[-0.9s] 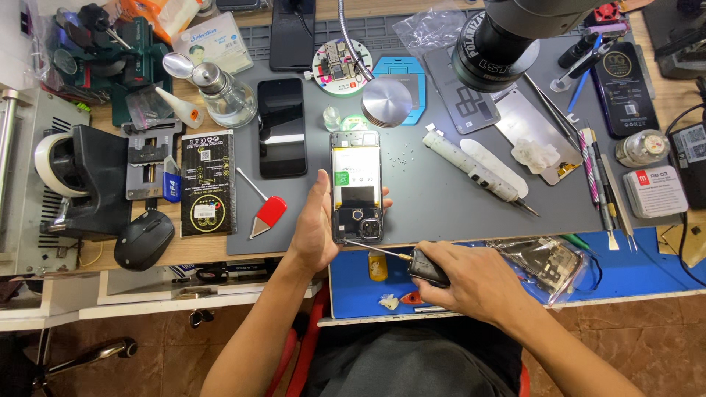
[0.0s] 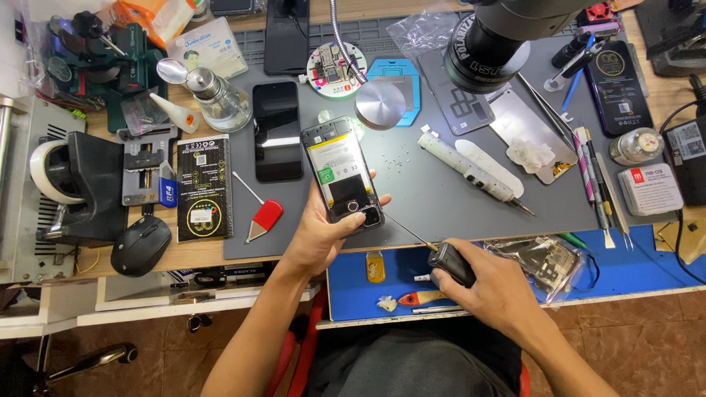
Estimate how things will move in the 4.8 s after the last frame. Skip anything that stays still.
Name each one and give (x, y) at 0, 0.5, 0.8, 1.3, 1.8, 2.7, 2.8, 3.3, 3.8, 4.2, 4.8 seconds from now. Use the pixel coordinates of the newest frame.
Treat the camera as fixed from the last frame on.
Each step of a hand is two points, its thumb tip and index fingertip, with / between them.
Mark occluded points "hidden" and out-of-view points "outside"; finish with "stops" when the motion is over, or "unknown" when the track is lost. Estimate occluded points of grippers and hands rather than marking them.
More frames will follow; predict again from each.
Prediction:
opened smartphone with exposed battery: (342, 176) (342, 175) (340, 175) (342, 175) (344, 177) (357, 185) (360, 184) (367, 175) (371, 179) (376, 183) (351, 180)
black rotary tool with long thin metal shaft: (451, 264) (447, 263) (448, 265) (443, 264) (441, 264) (452, 263) (455, 261) (447, 255) (443, 254) (441, 254) (443, 260)
left hand: (364, 217)/(344, 160) (366, 216)/(345, 161) (365, 214)/(343, 160) (366, 214)/(344, 160) (366, 218)/(346, 162) (371, 228)/(358, 184) (371, 228)/(359, 181) (370, 226)/(367, 176) (374, 230)/(369, 178) (378, 234)/(377, 183) (357, 213)/(347, 171)
right hand: (438, 275)/(445, 247) (435, 275)/(441, 247) (436, 278)/(443, 247) (431, 275)/(438, 247) (430, 275)/(437, 247) (440, 277)/(446, 243) (444, 276)/(448, 245) (436, 269)/(444, 239) (431, 269)/(435, 234) (428, 269)/(431, 235) (433, 271)/(438, 241)

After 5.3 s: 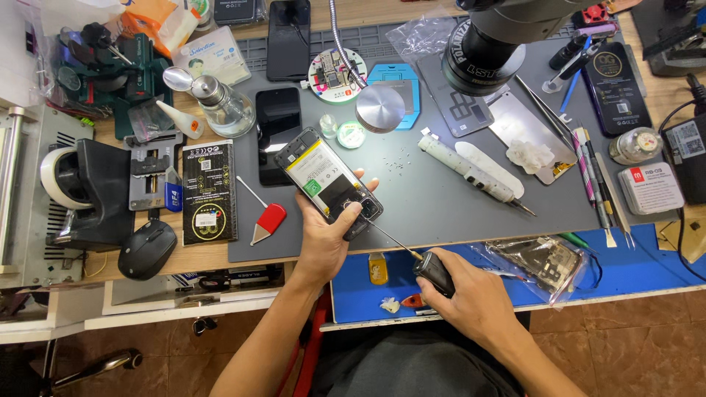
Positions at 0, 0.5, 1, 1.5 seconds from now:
opened smartphone with exposed battery: (329, 183) (367, 213) (415, 220) (443, 217)
black rotary tool with long thin metal shaft: (435, 273) (503, 259) (526, 264) (549, 274)
left hand: (358, 205)/(324, 173) (362, 209)/(359, 201) (413, 234)/(408, 196) (507, 291)/(511, 248)
right hand: (422, 284)/(431, 254) (485, 264)/(492, 241) (510, 270)/(517, 244) (525, 288)/(543, 251)

